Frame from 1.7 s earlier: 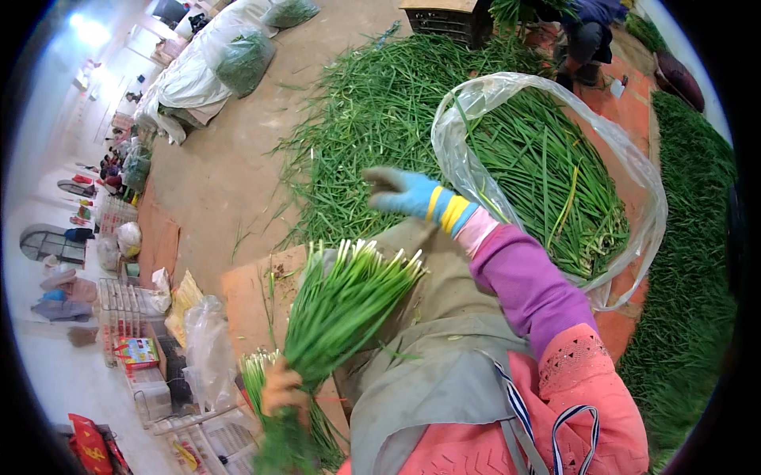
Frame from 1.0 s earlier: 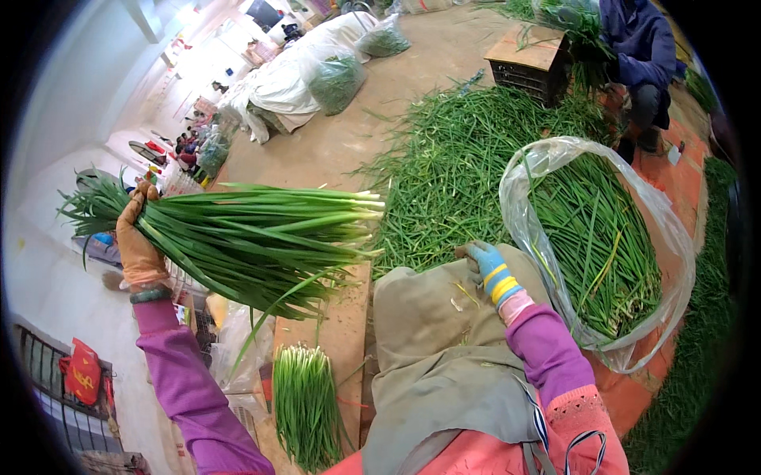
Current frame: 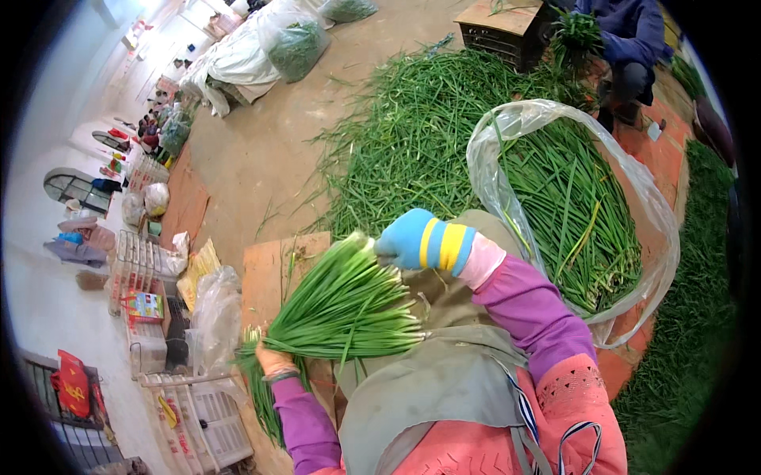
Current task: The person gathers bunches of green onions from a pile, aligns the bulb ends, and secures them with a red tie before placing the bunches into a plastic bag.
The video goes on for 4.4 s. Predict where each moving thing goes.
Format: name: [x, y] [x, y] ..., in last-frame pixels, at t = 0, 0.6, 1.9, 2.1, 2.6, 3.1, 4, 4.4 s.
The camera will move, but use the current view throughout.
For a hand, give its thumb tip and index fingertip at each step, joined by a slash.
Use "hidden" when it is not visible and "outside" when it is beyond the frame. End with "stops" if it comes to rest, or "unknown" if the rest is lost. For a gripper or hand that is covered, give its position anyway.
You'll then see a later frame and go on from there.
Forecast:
left hand: [261, 327]/[272, 319] [276, 342]/[282, 333] [279, 349]/[283, 339] [283, 351]/[287, 341] [291, 356]/[300, 348] [292, 355]/[303, 346] [284, 357]/[298, 342] [288, 355]/[294, 345]
right hand: [390, 257]/[387, 252] [373, 259]/[382, 244] [396, 207]/[393, 209] [408, 197]/[407, 199] [409, 249]/[400, 233] [393, 255]/[395, 250] [396, 286]/[397, 280] [391, 304]/[387, 292]

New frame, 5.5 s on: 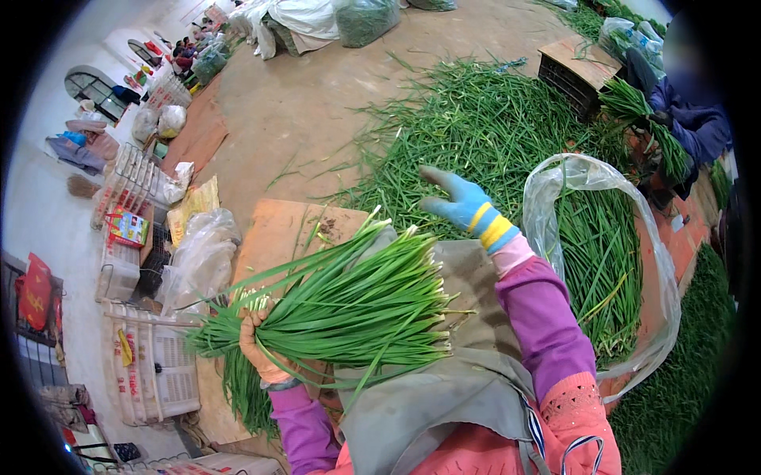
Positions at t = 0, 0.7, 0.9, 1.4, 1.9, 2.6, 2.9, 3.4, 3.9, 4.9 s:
bunch of green onions: [339, 309] [297, 195] [375, 210] [470, 273] [400, 273] [329, 284] [327, 283] [316, 279] stops
left hand: [250, 316]/[249, 310] [290, 102]/[311, 65] [499, 81]/[478, 40] [281, 276]/[274, 216] [378, 340]/[398, 286] [319, 333]/[351, 316] [334, 341]/[359, 322] [315, 340]/[360, 323] [330, 332]/[361, 318] [327, 330]/[355, 311]
right hand: [427, 203]/[427, 170] [315, 297]/[284, 140] [350, 226]/[333, 132] [566, 206]/[510, 129] [414, 185]/[362, 155] [357, 264]/[363, 247] [376, 297]/[378, 271] [339, 358]/[349, 343] [340, 341]/[343, 343] [359, 313]/[365, 298]

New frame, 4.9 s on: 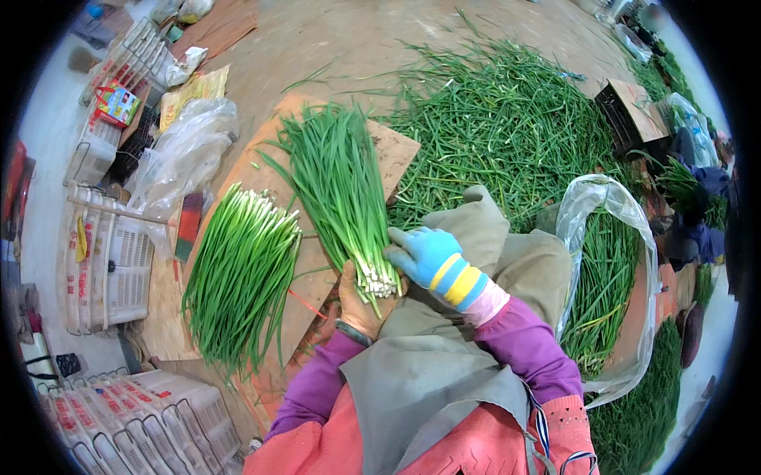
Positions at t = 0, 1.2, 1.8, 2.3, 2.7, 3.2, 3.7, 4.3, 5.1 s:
bunch of green onions: [341, 196] [336, 197] [336, 190] [340, 195] [340, 191] [343, 192] [456, 151] [484, 141] [380, 179]
left hand: [345, 263]/[380, 248] [346, 256]/[394, 242] [354, 256]/[392, 254] [368, 256]/[393, 248] [361, 261]/[385, 248] [379, 270]/[387, 263] [449, 196]/[453, 199] [411, 183]/[412, 150] [378, 243]/[467, 213]
right hand: [393, 252]/[401, 236] [481, 377]/[469, 364] [371, 281]/[363, 272] [387, 298]/[382, 237] [383, 292]/[382, 240] [397, 257]/[407, 212] [465, 211]/[457, 203] [469, 175]/[438, 154] [421, 242]/[378, 235]

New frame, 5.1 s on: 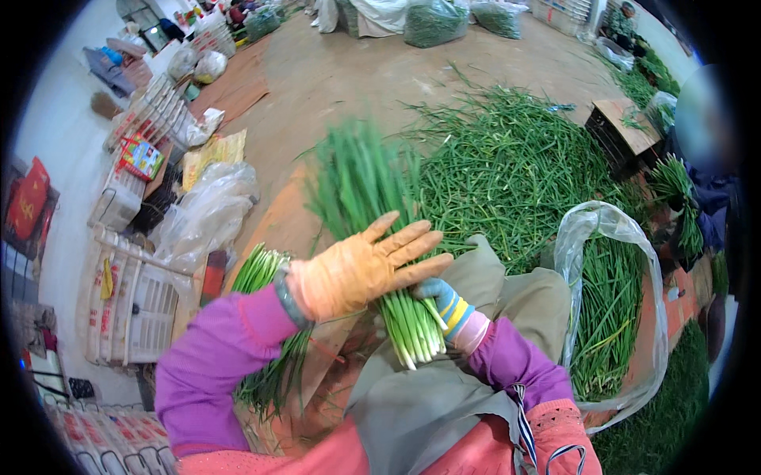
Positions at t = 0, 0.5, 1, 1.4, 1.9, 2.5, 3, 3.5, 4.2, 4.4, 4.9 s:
bunch of green onions: [380, 237] [267, 379] [254, 300] [271, 309] [271, 324] [279, 321] [272, 320] stops
red tie: [322, 347] [322, 347] [322, 347] [322, 347] [322, 347] [322, 347] [322, 347] [322, 347] [322, 347] [322, 347] [307, 331]
left hand: [379, 288]/[445, 257] [282, 387]/[295, 350] [242, 320]/[225, 288] [281, 321]/[239, 276] [285, 324]/[244, 277] [285, 329]/[250, 277] [303, 327]/[260, 282] [301, 328]/[257, 282] [301, 324]/[259, 278] stops
right hand: [417, 287]/[383, 284] [305, 367]/[293, 380] [307, 330]/[308, 344] [312, 258]/[313, 250] [268, 266]/[256, 256] [321, 298]/[328, 306] [302, 307]/[302, 315] [310, 273]/[320, 259] [363, 325]/[363, 323] [405, 258]/[404, 253] [330, 339]/[329, 338]

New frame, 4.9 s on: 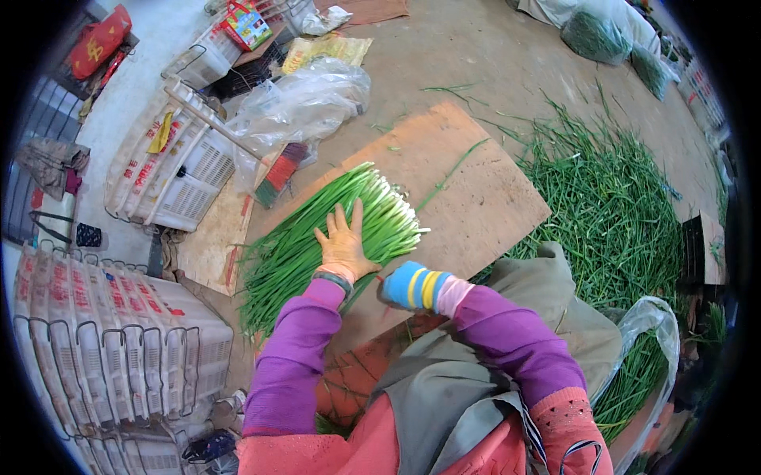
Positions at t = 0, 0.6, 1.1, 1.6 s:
bunch of green onions: [331, 240] [331, 240] [335, 242] [340, 256]
red tie: [380, 280] [364, 232] [364, 239] [368, 253]
left hand: [377, 268]/[357, 199] [363, 270]/[347, 199] [323, 184]/[317, 194] [344, 213]/[340, 219]
right hand: [399, 298]/[397, 295] [372, 247]/[371, 245] [375, 253]/[375, 252] [384, 264]/[384, 263]

